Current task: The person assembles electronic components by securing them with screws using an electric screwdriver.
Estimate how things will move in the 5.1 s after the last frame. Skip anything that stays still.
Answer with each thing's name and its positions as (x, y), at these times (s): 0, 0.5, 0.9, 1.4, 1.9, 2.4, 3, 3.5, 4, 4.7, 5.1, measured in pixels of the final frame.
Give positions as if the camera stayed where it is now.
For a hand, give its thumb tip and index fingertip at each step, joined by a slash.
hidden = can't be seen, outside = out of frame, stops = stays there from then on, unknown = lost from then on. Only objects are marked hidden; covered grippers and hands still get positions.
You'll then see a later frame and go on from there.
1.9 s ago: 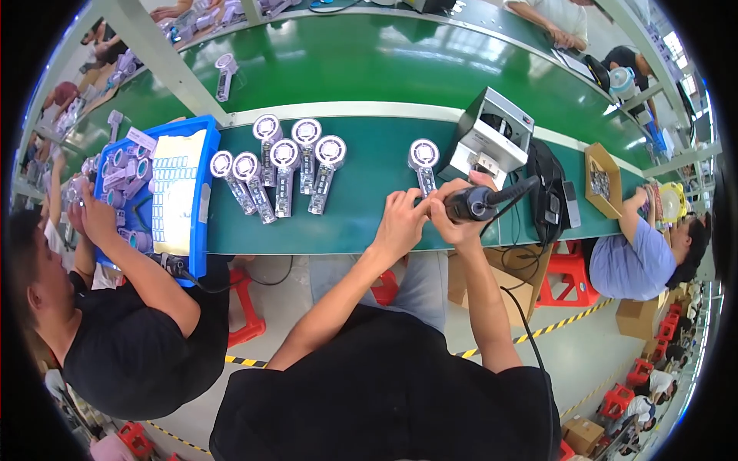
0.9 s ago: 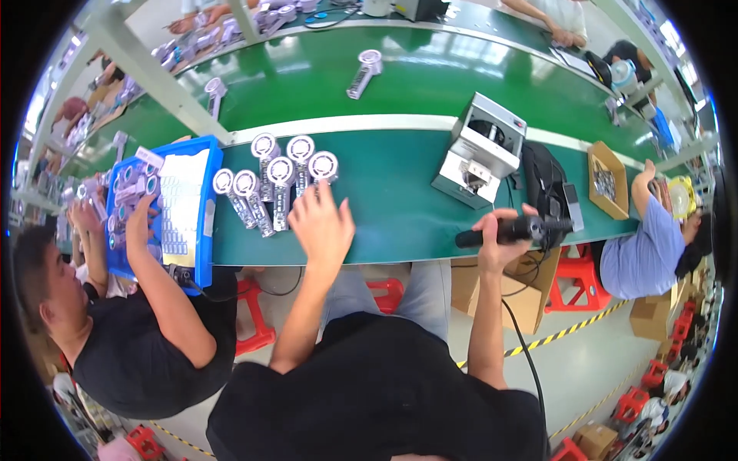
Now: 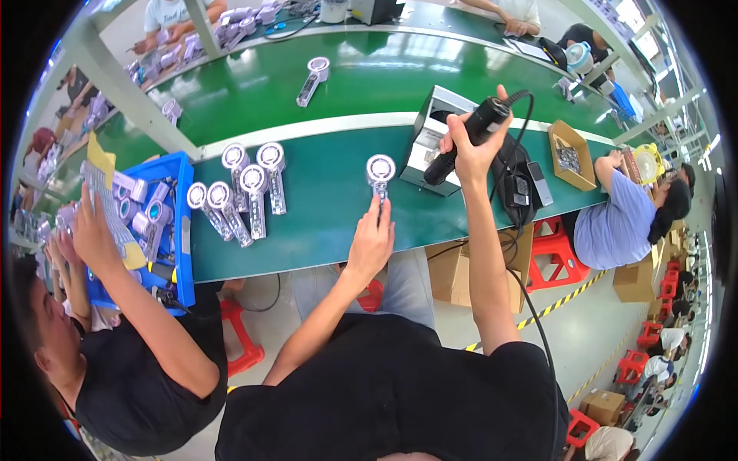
black electric screwdriver: (468, 138) (432, 142) (430, 143) (453, 140) (481, 132) (417, 147) (404, 149) (491, 141) (480, 134) (450, 171) (455, 172)
right hand: (450, 115)/(499, 87) (409, 129)/(462, 94) (402, 133)/(450, 99) (434, 121)/(487, 93) (464, 109)/(512, 85) (383, 143)/(436, 99) (369, 149)/(409, 106) (470, 115)/(525, 100) (461, 112)/(505, 88) (428, 160)/(472, 128) (437, 157)/(480, 127)

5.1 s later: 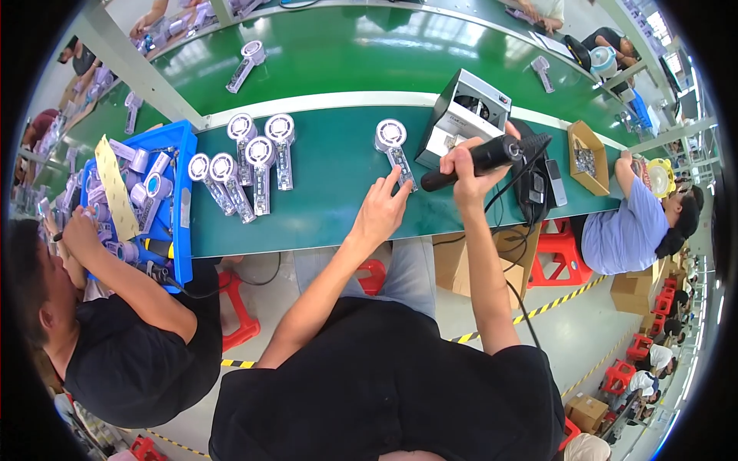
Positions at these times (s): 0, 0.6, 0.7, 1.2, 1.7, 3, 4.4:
black electric screwdriver: (475, 161) (508, 120) (507, 119) (470, 156) (460, 160) (483, 183) (440, 124)
lilac handheld fan: (395, 152) (391, 151) (393, 151) (391, 152) (388, 153) (278, 48) (278, 48)
lilac handheld fan: (283, 148) (283, 148) (283, 148) (283, 148) (283, 148) (284, 138) (389, 165)
left hand: (402, 196)/(408, 180) (404, 199)/(410, 170) (404, 199)/(410, 170) (404, 198)/(410, 170) (404, 198)/(409, 170) (317, 161)/(298, 139) (394, 210)/(391, 181)
right hand: (458, 144)/(505, 118) (490, 94)/(537, 76) (490, 91)/(534, 72) (447, 141)/(502, 108) (428, 153)/(479, 118) (465, 167)/(501, 152) (409, 114)/(438, 84)

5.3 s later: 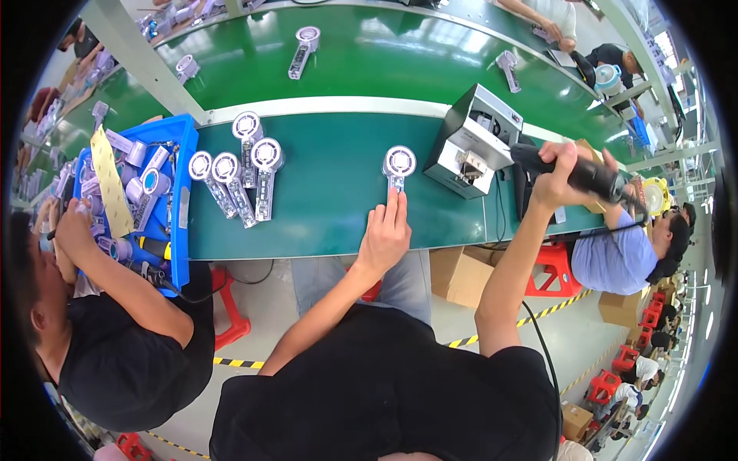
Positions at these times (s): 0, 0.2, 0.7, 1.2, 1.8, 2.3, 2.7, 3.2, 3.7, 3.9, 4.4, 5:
black electric screwdriver: (571, 169) (531, 143) (501, 148) (460, 148) (465, 159) (521, 146) (472, 153) (436, 151) (556, 141) (556, 158) (519, 137) (438, 144)
right hand: (562, 136)/(597, 138) (519, 120)/(552, 104) (495, 123)/(521, 103) (434, 134)/(466, 105) (440, 141)/(472, 122) (508, 121)/(541, 106) (449, 133)/(488, 105) (405, 140)/(439, 106) (555, 115)/(587, 123) (545, 127)/(579, 120) (510, 111)/(536, 94) (403, 133)/(438, 102)

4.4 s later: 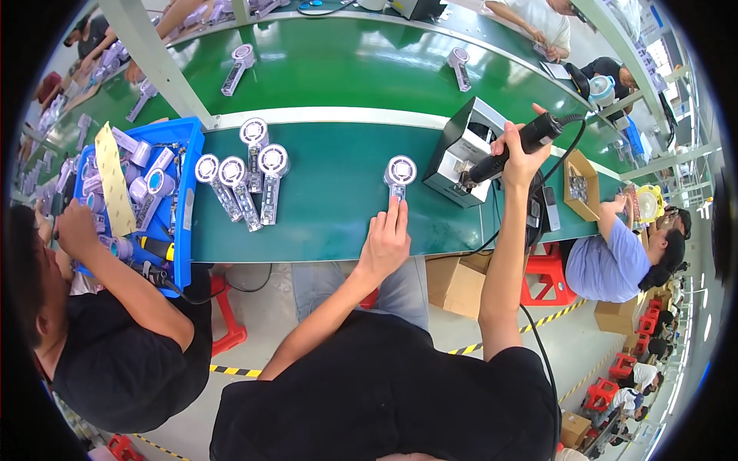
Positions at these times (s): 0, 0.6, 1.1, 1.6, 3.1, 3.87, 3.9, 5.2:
black electric screwdriver: (515, 148) (440, 153) (433, 160) (430, 151) (504, 155) (466, 184) (468, 185) (509, 153)
lilac handheld fan: (399, 184) (398, 185) (398, 188) (396, 187) (389, 170) stops
left hand: (400, 230)/(401, 202) (400, 231)/(401, 201) (403, 236)/(402, 204) (402, 232)/(405, 200) (392, 216)/(400, 195) stops
right hand: (506, 123)/(532, 106) (408, 143)/(440, 114) (402, 154)/(427, 136) (403, 144)/(427, 128) (499, 129)/(516, 117) (440, 172)/(471, 147) (439, 174)/(470, 151) (505, 126)/(524, 113)

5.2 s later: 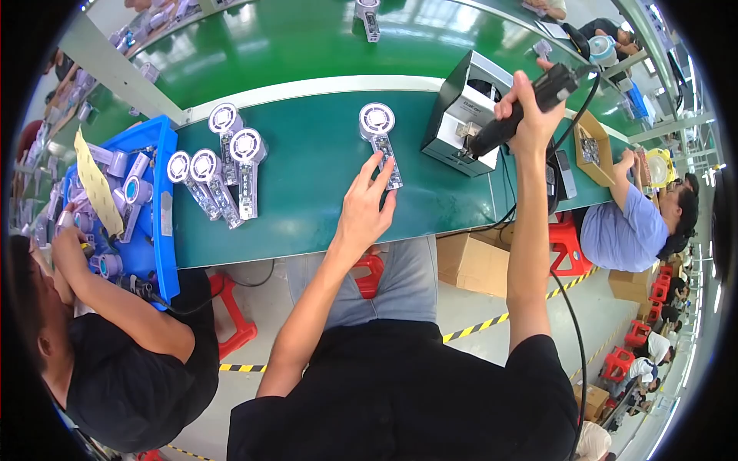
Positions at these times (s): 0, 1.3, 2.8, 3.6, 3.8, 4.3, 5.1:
black electric screwdriver: (522, 109) (446, 169) (543, 107) (478, 121) (478, 123) (476, 137) (469, 123)
lilac handheld fan: (381, 141) (366, 142) (223, 43) stops
lilac handheld fan: (248, 168) (248, 168) (389, 142) (403, 163) stops
left hand: (392, 192)/(394, 160) (389, 190)/(395, 160) (387, 191)/(383, 159) (405, 215)/(406, 182) (406, 216)/(407, 182) (413, 217)/(409, 182) (403, 221)/(409, 182)
right hand: (515, 77)/(535, 63) (395, 165)/(434, 137) (570, 94)/(540, 74) (522, 127)/(475, 88) (521, 132)/(475, 91) (512, 155)/(476, 110) (500, 144)/(449, 98)

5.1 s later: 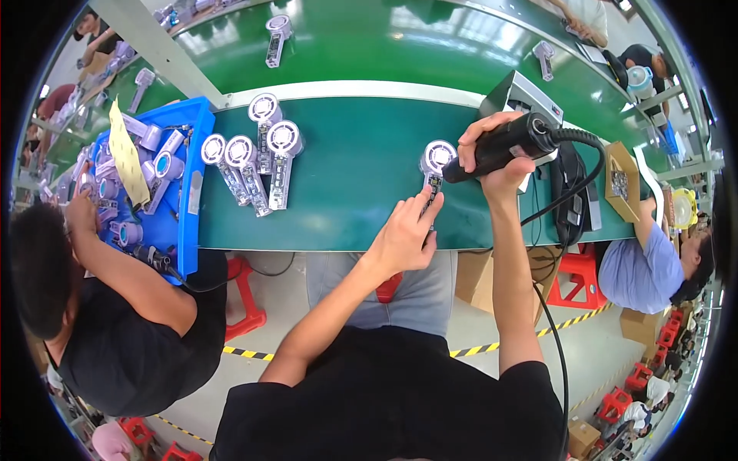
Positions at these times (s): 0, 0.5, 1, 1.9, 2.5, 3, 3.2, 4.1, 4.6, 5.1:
black electric screwdriver: (503, 145) (507, 161) (490, 179) (587, 150) (562, 127) (504, 137) (490, 136) (570, 143) (556, 139) (520, 164)
lilac handheld fan: (435, 175) (435, 176) (432, 218) (440, 176) (440, 175) (436, 175) (434, 174) (435, 161) (439, 153) (439, 155)
left hand: (428, 234)/(438, 195) (424, 233)/(438, 197) (417, 229)/(427, 198) (426, 228)/(436, 195) (429, 228)/(436, 193) (432, 228)/(440, 193) (432, 228)/(440, 194) (433, 213)/(439, 178) (431, 219)/(443, 192) (430, 215)/(441, 195)
right hand: (531, 170)/(486, 118) (542, 190)/(500, 136) (477, 207)/(461, 152) (629, 161)/(593, 116) (619, 120)/(567, 92) (564, 155)/(497, 100) (542, 152)/(483, 102) (622, 163)/(566, 109) (614, 136)/(559, 106) (576, 178)/(517, 130)

